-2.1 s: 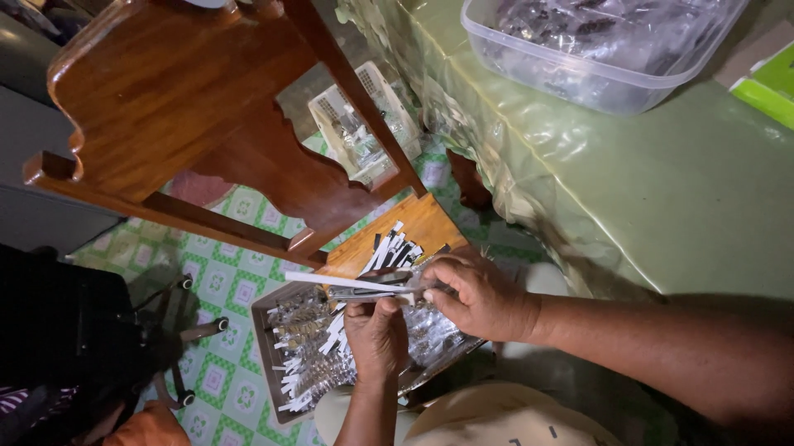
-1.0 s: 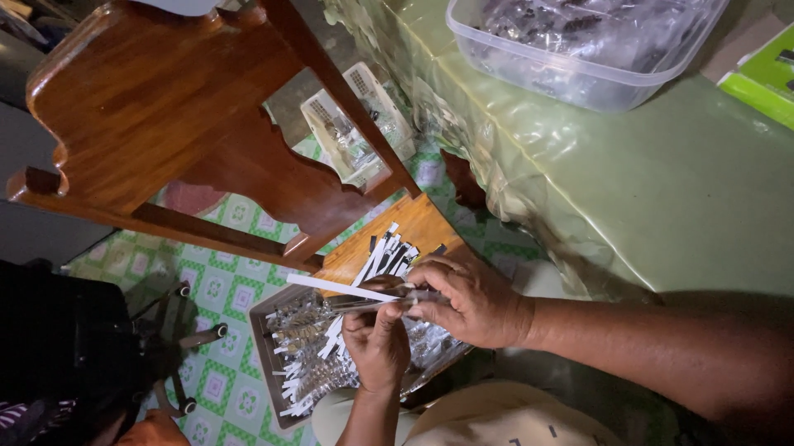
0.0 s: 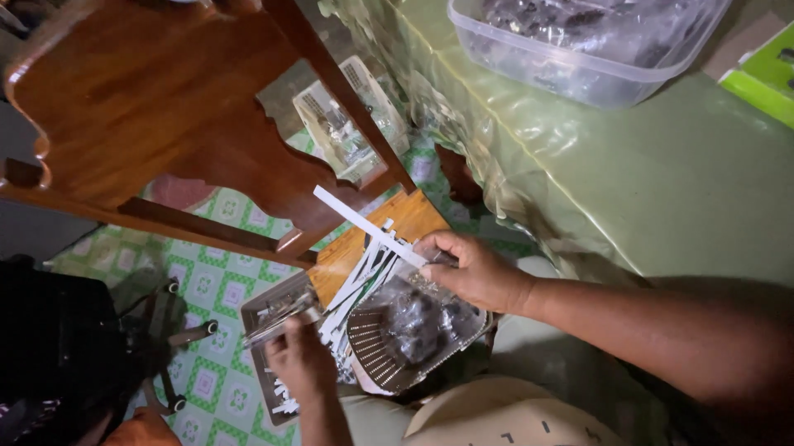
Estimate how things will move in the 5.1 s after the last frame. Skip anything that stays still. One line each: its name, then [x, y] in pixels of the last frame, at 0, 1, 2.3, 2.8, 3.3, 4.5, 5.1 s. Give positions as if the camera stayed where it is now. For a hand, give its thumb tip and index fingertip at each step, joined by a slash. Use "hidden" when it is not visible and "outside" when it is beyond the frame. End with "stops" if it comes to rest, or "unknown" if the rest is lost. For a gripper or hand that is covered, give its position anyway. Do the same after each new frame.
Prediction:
white paper strip with small clear packets: [403, 251] [412, 242] [412, 224] [410, 224] [414, 229] [409, 235] [408, 250]
small clear packet of metal pieces: hidden hidden hidden hidden hidden [376, 321] [398, 287]
left hand: [290, 320]/[293, 330] [371, 363]/[367, 364] [216, 419]/[238, 415] [215, 422]/[225, 433] [393, 316]/[391, 319] [382, 329]/[384, 315] [390, 291]/[378, 283]
right hand: [423, 270]/[417, 253] [429, 259]/[420, 236] [430, 247]/[425, 237] [430, 245]/[425, 234] [433, 248]/[425, 227] [431, 253]/[423, 236] [427, 263]/[415, 245]

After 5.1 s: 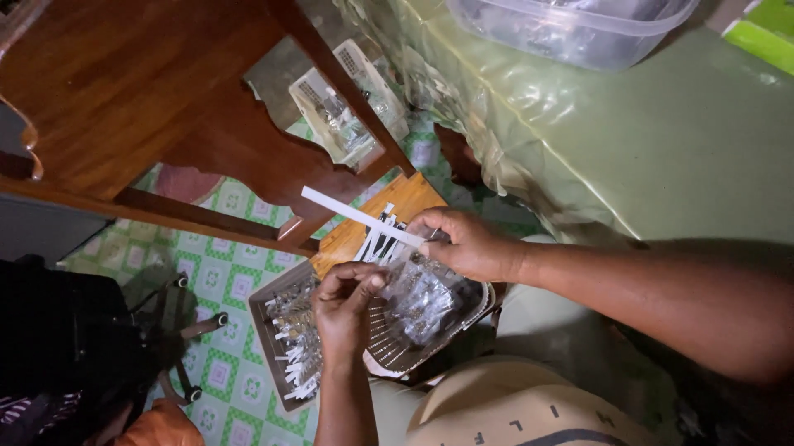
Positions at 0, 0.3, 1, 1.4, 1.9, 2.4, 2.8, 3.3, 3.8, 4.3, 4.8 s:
white paper strip with small clear packets: [402, 235] [401, 238] [401, 238] [401, 238] [396, 250] [394, 261] [396, 262] [397, 263] [398, 262] [397, 261] [398, 251]
small clear packet of metal pieces: [392, 273] [401, 263] [396, 265] [391, 270] [399, 265] [408, 267] [413, 269] [414, 269] [415, 268] [413, 268] hidden
left hand: [384, 277]/[373, 270] [391, 265]/[380, 258] [376, 273]/[375, 262] [365, 284]/[367, 276] [384, 266]/[376, 251] [398, 261]/[384, 263] [408, 260]/[395, 265] [410, 261]/[398, 261] [412, 262]/[403, 262] [415, 262]/[405, 263] [310, 278]/[318, 271]
right hand: [421, 248]/[409, 230] [424, 250]/[410, 235] [425, 250]/[411, 236] [427, 249]/[412, 238] [425, 258]/[410, 245] [422, 271]/[408, 256] [425, 272]/[410, 259] [419, 269]/[417, 262] [422, 266]/[423, 261] [422, 265]/[425, 260] [423, 257]/[424, 254]

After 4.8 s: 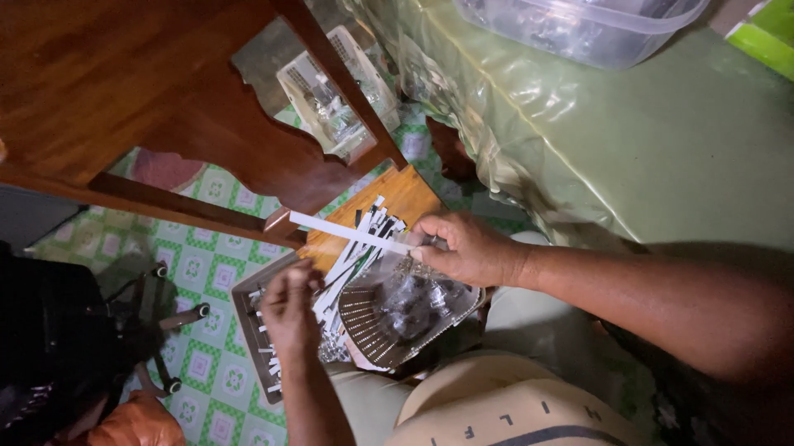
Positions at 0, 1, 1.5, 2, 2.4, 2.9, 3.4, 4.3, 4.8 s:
white paper strip with small clear packets: [392, 245] [391, 245] [393, 243] [376, 251] [373, 255] [377, 266] [376, 260] [379, 256] [381, 264]
metal stapler: hidden hidden [294, 349] [301, 287] [328, 275] [349, 261] [348, 269] [349, 270] [359, 262]
left hand: [300, 271]/[308, 264] [372, 335]/[375, 334] [292, 355]/[311, 360] [326, 300]/[312, 270] [354, 288]/[341, 256] [376, 281]/[356, 248] [370, 287]/[354, 247] [375, 280]/[350, 251] [378, 278]/[356, 251]

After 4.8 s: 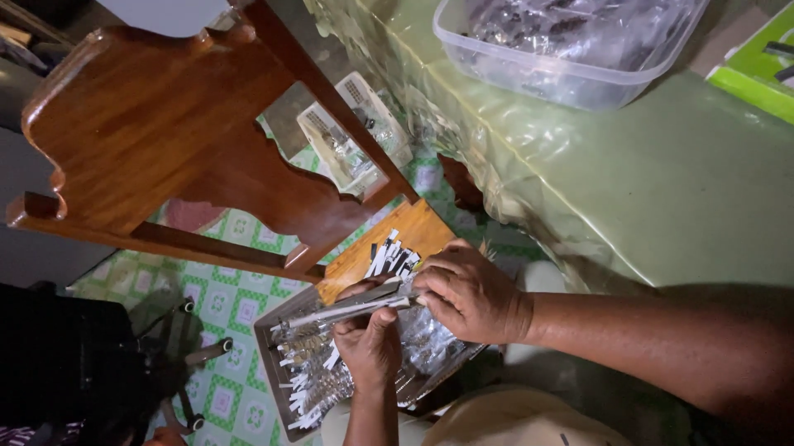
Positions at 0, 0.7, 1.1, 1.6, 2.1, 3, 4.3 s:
white paper strip with small clear packets: [391, 301] [391, 298] [393, 301] [400, 297] [399, 274] [415, 259] [427, 239]
metal stapler: [370, 300] [364, 305] [371, 306] [373, 308] [326, 311] hidden hidden
left hand: [388, 314]/[368, 289] [389, 309]/[376, 310] [398, 312]/[384, 294] [402, 311]/[393, 301] [351, 317]/[341, 307] [394, 376]/[386, 379] outside
right hand: [422, 296]/[417, 290] [414, 317]/[417, 282] [414, 309]/[412, 283] [419, 308]/[416, 283] [424, 289]/[417, 267] [428, 258]/[418, 244] [443, 241]/[434, 210]

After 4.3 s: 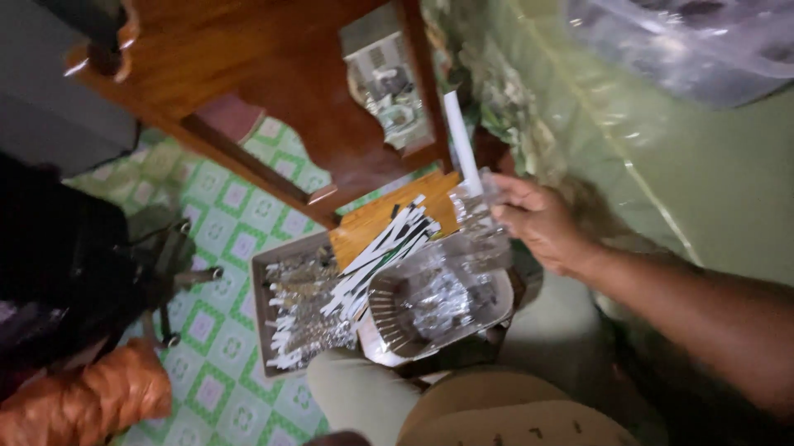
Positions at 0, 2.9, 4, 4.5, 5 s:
white paper strip with small clear packets: [476, 204] [466, 217] [467, 218] stops
right hand: [493, 211]/[491, 178] [484, 222]/[479, 179] [487, 225]/[481, 179] [482, 229]/[477, 181] [487, 233]/[483, 184]

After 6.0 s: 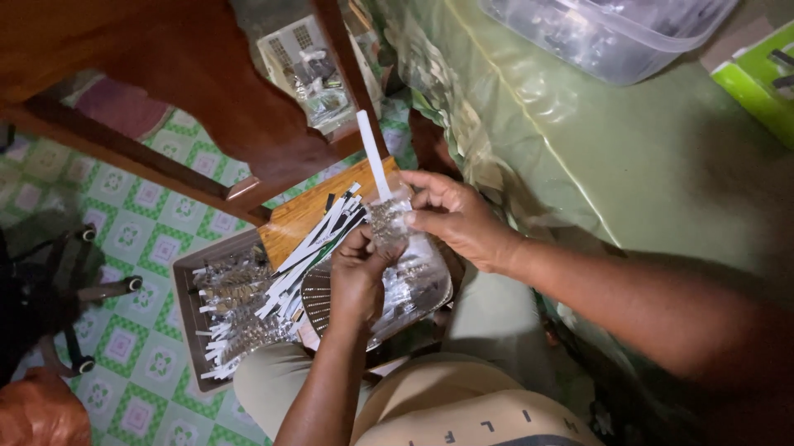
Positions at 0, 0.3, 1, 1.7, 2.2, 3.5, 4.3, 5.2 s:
white paper strip with small clear packets: [391, 216] [351, 212] [367, 221] [410, 230] [409, 230] [403, 229] [369, 234] [407, 204]
left hand: [406, 237]/[392, 233] [364, 223]/[357, 223] [376, 220]/[372, 228] [406, 294]/[377, 219] [414, 286]/[378, 224] [411, 266]/[389, 233] [385, 240]/[371, 247] [392, 256]/[389, 265]
right hand: [407, 220]/[399, 174] [402, 272]/[376, 176] [394, 252]/[366, 224] [403, 213]/[397, 199] [403, 213]/[398, 198] [400, 217]/[394, 204] [420, 322]/[378, 196] [401, 206]/[401, 196]

